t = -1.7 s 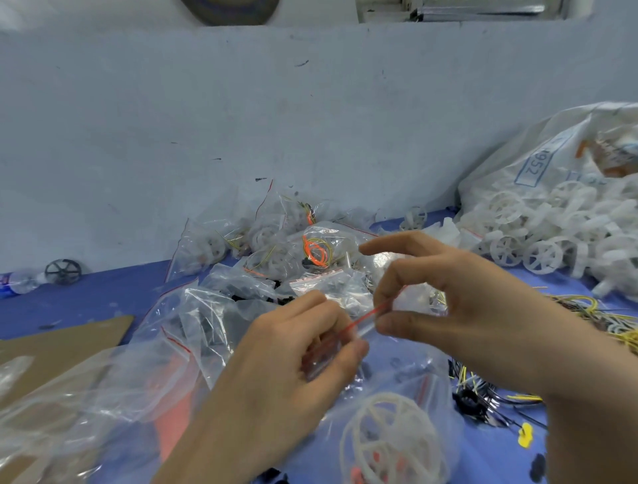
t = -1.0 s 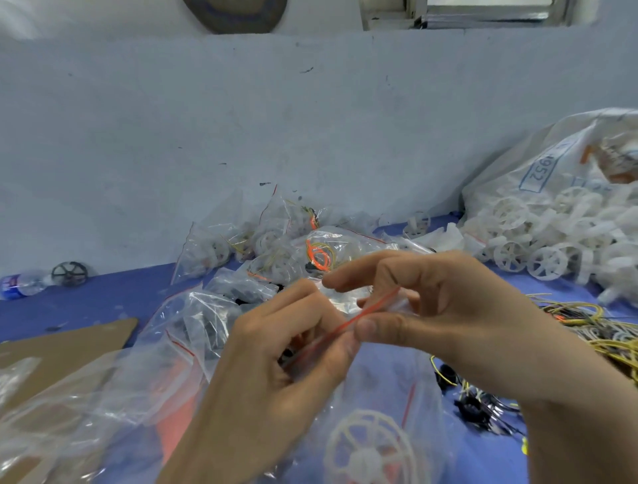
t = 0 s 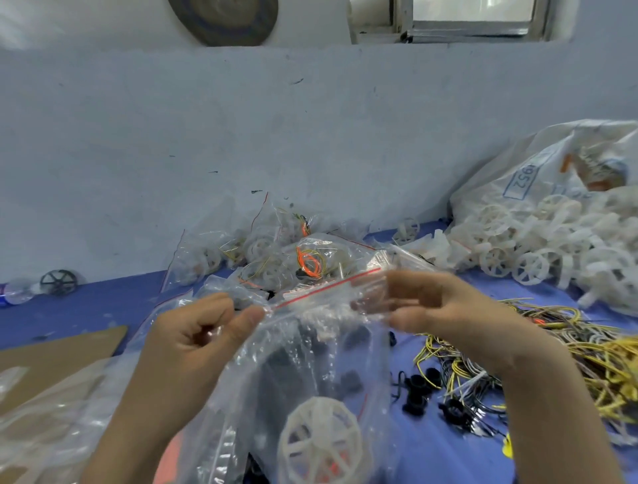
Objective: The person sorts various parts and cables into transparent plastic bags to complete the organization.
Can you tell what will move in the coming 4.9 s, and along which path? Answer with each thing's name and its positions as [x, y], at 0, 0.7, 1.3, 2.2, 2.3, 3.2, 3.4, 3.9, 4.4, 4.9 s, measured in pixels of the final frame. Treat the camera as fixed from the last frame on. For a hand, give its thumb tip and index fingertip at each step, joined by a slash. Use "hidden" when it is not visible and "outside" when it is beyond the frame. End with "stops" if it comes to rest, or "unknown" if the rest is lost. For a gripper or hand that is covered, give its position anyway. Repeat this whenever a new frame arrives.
clear zip bag filled with wheels and parts: [319, 389] [311, 173] hidden hidden hidden hidden hidden hidden hidden hidden
clear zip bag with white seal: hidden [229, 343] [237, 337] [262, 357] [281, 351] [237, 313] [236, 305] [234, 314] [296, 315] [330, 337]
black plastic cap: hidden [344, 381] [344, 381] [306, 303] [306, 317] hidden hidden hidden hidden hidden
small zip bag of metal parts: hidden [327, 305] [327, 305] [327, 305] [327, 305] [327, 305] [322, 306] [345, 282] [315, 298] [335, 324]
left hand: [270, 306]/[215, 350] [190, 345]/[187, 337] [266, 367]/[271, 352] [276, 329]/[268, 339] [276, 326]/[267, 336] [225, 302]/[236, 293] [223, 309]/[229, 292] [228, 311]/[237, 292] [297, 329]/[308, 283] [295, 344]/[320, 294]
right hand: [385, 319]/[355, 289] [340, 191]/[334, 203] [332, 356]/[310, 358] [307, 299]/[300, 304] [304, 315]/[301, 321] [407, 269]/[403, 275] [347, 313]/[346, 297] [357, 273]/[358, 276] [305, 288]/[295, 297] [347, 308]/[360, 327]

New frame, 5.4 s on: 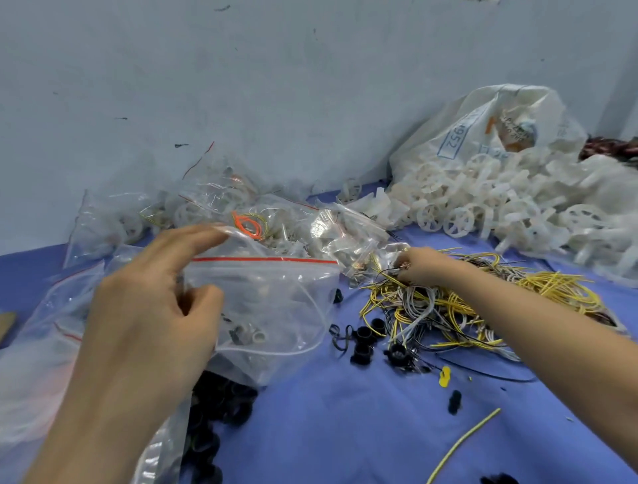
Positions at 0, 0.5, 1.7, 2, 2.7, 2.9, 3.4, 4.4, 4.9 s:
clear zip bag with white seal: [269, 314] [262, 322] [287, 344] [310, 350] [398, 344] [326, 337] [268, 330] [307, 349] [317, 350]
small zip bag of metal parts: [264, 304] [261, 318] [286, 346] [310, 353] [296, 354] [293, 355] [286, 356] [302, 377] [320, 371]
coil of gray and black wires: [419, 277] [424, 257] [455, 286] [453, 203] [330, 321] [307, 343] hidden hidden hidden
bundle of yellow wires: hidden hidden hidden hidden hidden hidden [448, 283] [485, 213] [498, 182]
left hand: [202, 285]/[243, 223] [188, 293]/[234, 235] [232, 301]/[280, 262] [267, 311]/[314, 286] [363, 346]/[436, 279] [279, 299]/[317, 242] [222, 302]/[215, 214] [261, 287]/[270, 264] [282, 296]/[313, 260]
right hand: [400, 274]/[397, 268] [412, 241]/[424, 252] [447, 274]/[444, 277] [439, 187]/[393, 177] [388, 348]/[354, 341] [306, 322]/[305, 339] [452, 268]/[435, 278] [499, 197]/[491, 195] [477, 118]/[491, 172]

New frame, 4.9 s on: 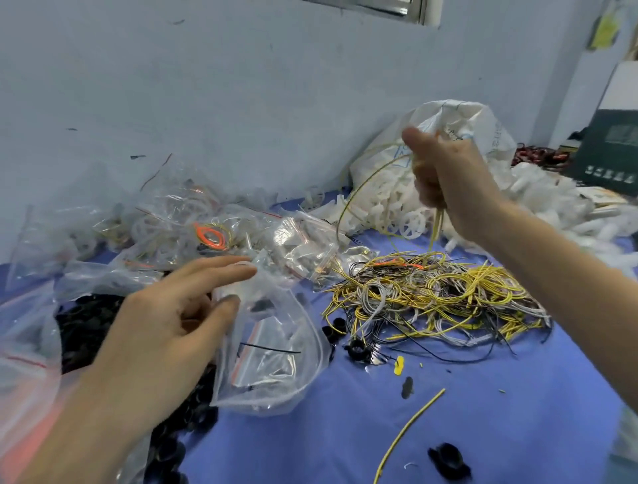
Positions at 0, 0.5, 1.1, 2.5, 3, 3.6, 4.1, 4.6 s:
clear zip bag with white seal: [269, 344] [270, 354] [331, 351] hidden hidden [323, 308] [272, 336] [269, 319]
small zip bag of metal parts: [264, 357] [271, 370] hidden hidden hidden hidden hidden hidden
bundle of yellow wires: [424, 190] [314, 356] hidden hidden hidden [316, 338] [265, 354] [257, 364]
pair of white plastic wheels: hidden hidden hidden [473, 228] [454, 209] [384, 142] [266, 208] [298, 210]
left hand: [236, 298]/[264, 264] [257, 315]/[282, 281] [294, 351]/[363, 294] unknown
right hand: [404, 136]/[418, 181] [238, 230]/[284, 225] [366, 347]/[367, 332] unknown

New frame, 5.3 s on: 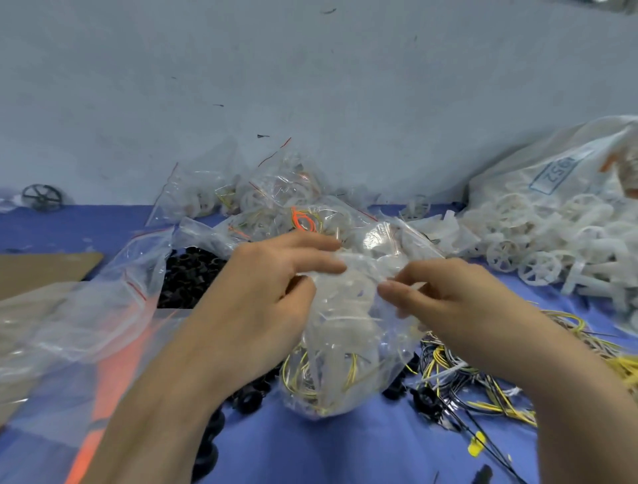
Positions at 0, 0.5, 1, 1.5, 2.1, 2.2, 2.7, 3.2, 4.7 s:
clear zip bag with white seal: [344, 334] [397, 324] [354, 315] [370, 345] [378, 367] [376, 367] [377, 374] [381, 377] [383, 383]
bundle of yellow wires: [314, 374] [357, 407] [316, 360] [344, 379] [362, 391] [361, 392] [356, 397] [357, 398] [363, 406]
pair of white plastic wheels: [341, 324] [345, 330] [350, 335] [375, 370] [386, 377] [385, 377] [385, 380] [385, 384] [382, 393]
left hand: [306, 278]/[360, 275] [421, 382]/[382, 366] [304, 272]/[302, 282] [327, 261]/[332, 226] [373, 279]/[370, 262] [367, 280]/[363, 279] [371, 286]/[369, 287] [380, 291]/[378, 296] [395, 307]/[381, 322]
right hand: [372, 285]/[382, 301] [450, 244]/[434, 239] [433, 264]/[430, 256] [436, 258]/[434, 226] [361, 287]/[368, 282] [364, 288]/[369, 285] [368, 295]/[374, 296] [374, 298]/[377, 298] [378, 322]/[382, 318]

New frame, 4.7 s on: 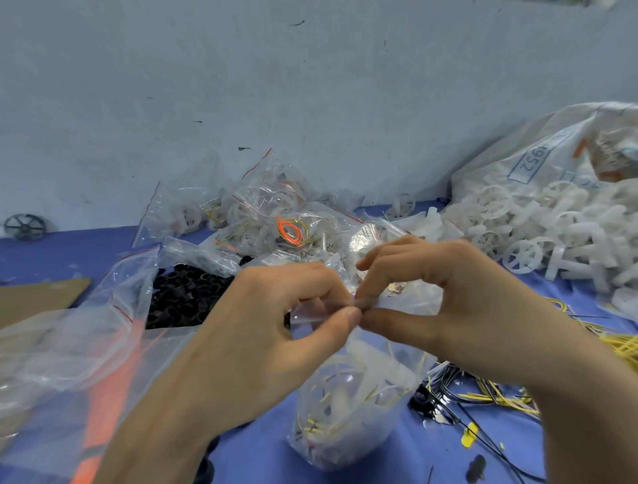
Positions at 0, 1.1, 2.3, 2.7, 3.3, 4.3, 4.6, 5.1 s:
clear zip bag with white seal: [357, 384] [338, 372] [330, 376] [328, 377] [333, 375] [337, 379] [325, 384] [337, 393]
bundle of yellow wires: [339, 409] [319, 402] [306, 403] [303, 407] [312, 403] [316, 400] [309, 412] [315, 428]
pair of white plastic wheels: [357, 394] [341, 392] [330, 397] [325, 398] [333, 397] [332, 396] [326, 401] [329, 411]
left hand: [363, 310]/[353, 326] [327, 299]/[309, 313] [320, 293]/[315, 301] [325, 297]/[310, 296] [324, 296]/[324, 259] [325, 300]/[354, 249] [330, 311]/[318, 313] [341, 318]/[310, 335]
right hand: [351, 325]/[353, 321] [392, 300]/[391, 295] [347, 315]/[354, 313] [338, 316]/[338, 298] [338, 307]/[342, 309] [337, 304]/[350, 309] [321, 307]/[330, 311] [349, 326]/[375, 338]

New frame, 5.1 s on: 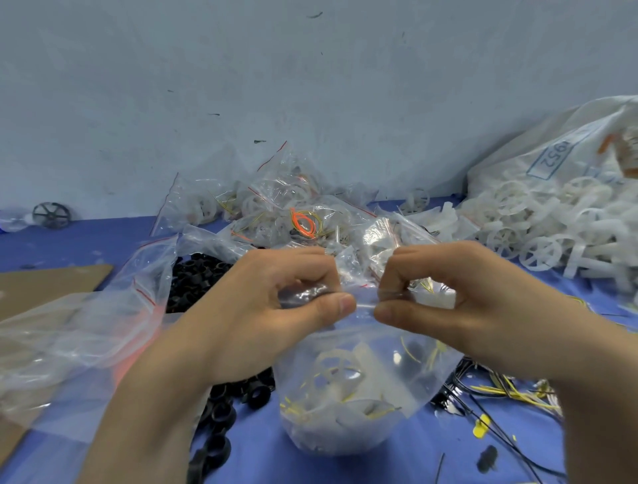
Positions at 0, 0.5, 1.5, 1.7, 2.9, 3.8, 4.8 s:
clear zip bag with white seal: [354, 374] [327, 363] [338, 368] [335, 384] [347, 185] [307, 230] [307, 230]
bundle of yellow wires: [334, 404] [303, 399] [320, 400] [313, 418] hidden hidden hidden
pair of white plastic wheels: [347, 389] [328, 394] [335, 395] [334, 407] hidden hidden hidden
empty clear zip bag: hidden hidden hidden hidden [18, 356] [224, 339] [328, 354]
large clear bag with red seal: [100, 314] [100, 314] [100, 314] [100, 314] [117, 296] [205, 269] [8, 380]
left hand: [361, 300]/[329, 317] [292, 282]/[264, 301] [322, 279]/[311, 290] [339, 313]/[333, 319] [182, 324]/[181, 337] [293, 326]/[290, 260] [272, 330]/[265, 282]
right hand: [367, 310]/[393, 321] [407, 299]/[424, 308] [381, 289]/[384, 296] [362, 307]/[371, 318] [397, 190]/[391, 218] [306, 307]/[297, 308] [410, 282]/[401, 287]

